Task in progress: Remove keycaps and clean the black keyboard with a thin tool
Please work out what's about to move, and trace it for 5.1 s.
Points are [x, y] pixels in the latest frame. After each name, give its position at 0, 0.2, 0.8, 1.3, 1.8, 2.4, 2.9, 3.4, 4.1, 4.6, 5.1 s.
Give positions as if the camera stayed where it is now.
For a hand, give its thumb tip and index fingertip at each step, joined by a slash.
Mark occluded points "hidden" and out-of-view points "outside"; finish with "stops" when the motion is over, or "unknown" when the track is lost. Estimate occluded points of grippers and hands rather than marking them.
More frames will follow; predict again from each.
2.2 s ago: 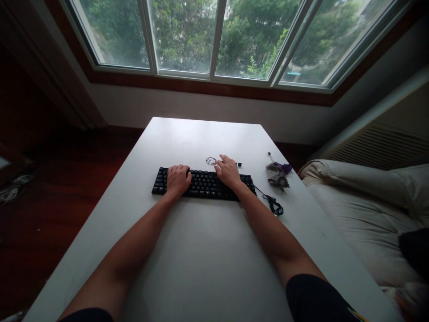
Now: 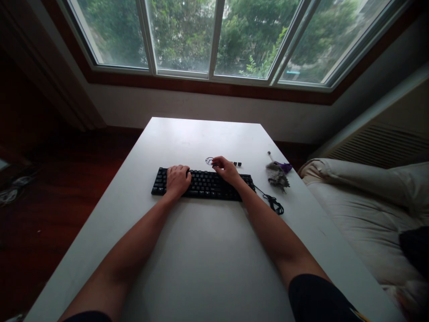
black keycap: [214, 164] [212, 165] [210, 170] [209, 172] hidden hidden hidden hidden hidden hidden hidden
black keycap: [223, 162] [223, 162] [223, 162] [223, 162] [223, 162] [223, 162] [223, 162] [223, 162] [217, 165] [214, 170] [213, 171]
right hand: [215, 168]/[212, 162] [213, 168]/[210, 164] [212, 174]/[208, 171] [211, 174]/[207, 172] [204, 170]/[205, 156] [210, 168]/[210, 163] [220, 167]/[219, 169] [221, 167]/[220, 168] [219, 167]/[214, 162] [216, 173]/[212, 171] [214, 171]/[211, 171]

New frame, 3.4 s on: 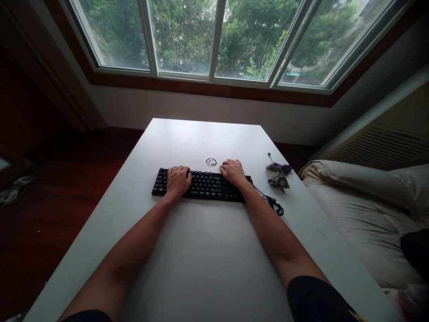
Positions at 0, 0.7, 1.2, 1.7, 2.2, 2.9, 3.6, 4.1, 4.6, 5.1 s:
black keycap: [223, 164] [217, 166] [213, 171] [213, 172] [213, 174] hidden hidden hidden hidden hidden
right hand: [221, 168]/[219, 170] [219, 168]/[214, 163] [216, 174]/[212, 172] [214, 172]/[211, 172] [212, 169]/[217, 175] [225, 164]/[225, 166] [221, 168]/[221, 168] [220, 168]/[218, 165] [220, 169]/[217, 165] [224, 166]/[222, 160]

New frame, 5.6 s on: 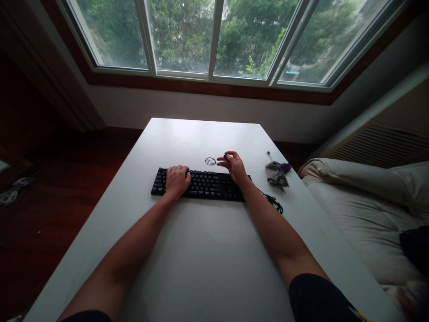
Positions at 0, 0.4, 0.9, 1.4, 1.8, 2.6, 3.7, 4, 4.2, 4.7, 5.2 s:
black keycap: [226, 156] [227, 156] [225, 155] [224, 159] [221, 159] [217, 173] [216, 173] [216, 174] hidden hidden hidden
right hand: [227, 154]/[226, 154] [228, 155]/[226, 155] [226, 158]/[225, 155] [224, 159]/[225, 154] [221, 160]/[220, 157] [218, 175]/[218, 174] [217, 172]/[217, 173] [215, 171]/[218, 174] [215, 171]/[217, 174] [235, 164]/[233, 160] [233, 167]/[231, 164]

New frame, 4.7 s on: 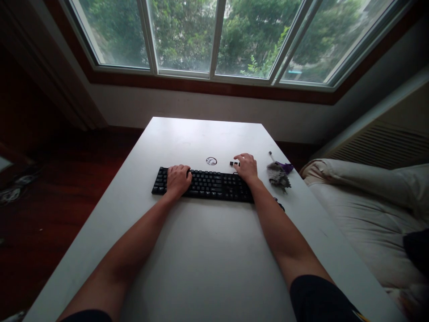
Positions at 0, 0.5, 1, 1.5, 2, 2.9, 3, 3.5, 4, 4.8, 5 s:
black keycap: [231, 164] [232, 164] [227, 167] [224, 173] [225, 174] [225, 174] hidden hidden hidden hidden hidden
black keycap: [236, 164] [236, 164] [236, 164] [236, 164] [236, 164] [236, 164] [236, 164] [236, 164] [235, 163] [218, 166] [217, 164]
right hand: [236, 164]/[235, 160] [234, 166]/[233, 164] [229, 169]/[227, 168] [228, 176]/[226, 174] [227, 176]/[224, 175] [223, 173]/[225, 175] [225, 171]/[226, 174] [238, 166]/[237, 162] [236, 165]/[235, 164] [219, 170]/[217, 167] [218, 169]/[214, 167]

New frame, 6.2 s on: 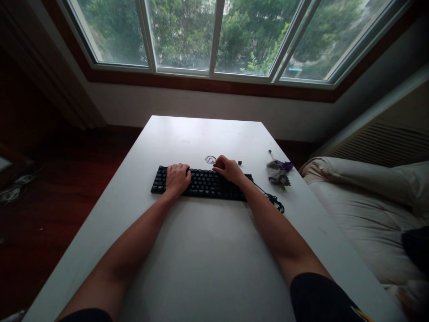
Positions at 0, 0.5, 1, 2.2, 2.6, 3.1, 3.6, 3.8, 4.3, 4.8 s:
black keycap: [215, 165] [214, 164] [226, 160] [227, 171] [227, 172] hidden hidden hidden hidden hidden
black keycap: [240, 163] [240, 163] [240, 163] [240, 163] [240, 163] [240, 163] [239, 163] [237, 161] [228, 160] [225, 159]
right hand: [213, 169]/[217, 166] [216, 169]/[212, 165] [226, 164]/[225, 160] [227, 172]/[226, 172] [226, 172]/[227, 173] [243, 158]/[242, 157] [241, 166]/[238, 163] [237, 164]/[236, 161] [229, 163]/[225, 161] [225, 163]/[223, 159]

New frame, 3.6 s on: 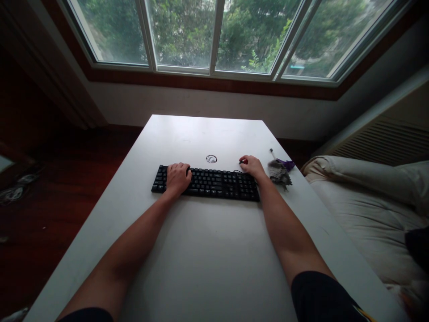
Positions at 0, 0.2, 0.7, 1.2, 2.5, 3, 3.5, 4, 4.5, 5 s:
black keycap: [241, 162] [238, 160] [229, 159] [226, 158] [234, 171] stops
right hand: [242, 165]/[240, 161] [239, 163]/[237, 160] [231, 162]/[226, 159] [227, 161]/[225, 158] [236, 171]/[234, 170] [235, 173]/[233, 171] [235, 174]/[233, 172] [234, 174]/[232, 173] [233, 171]/[232, 173] [231, 170]/[232, 172]

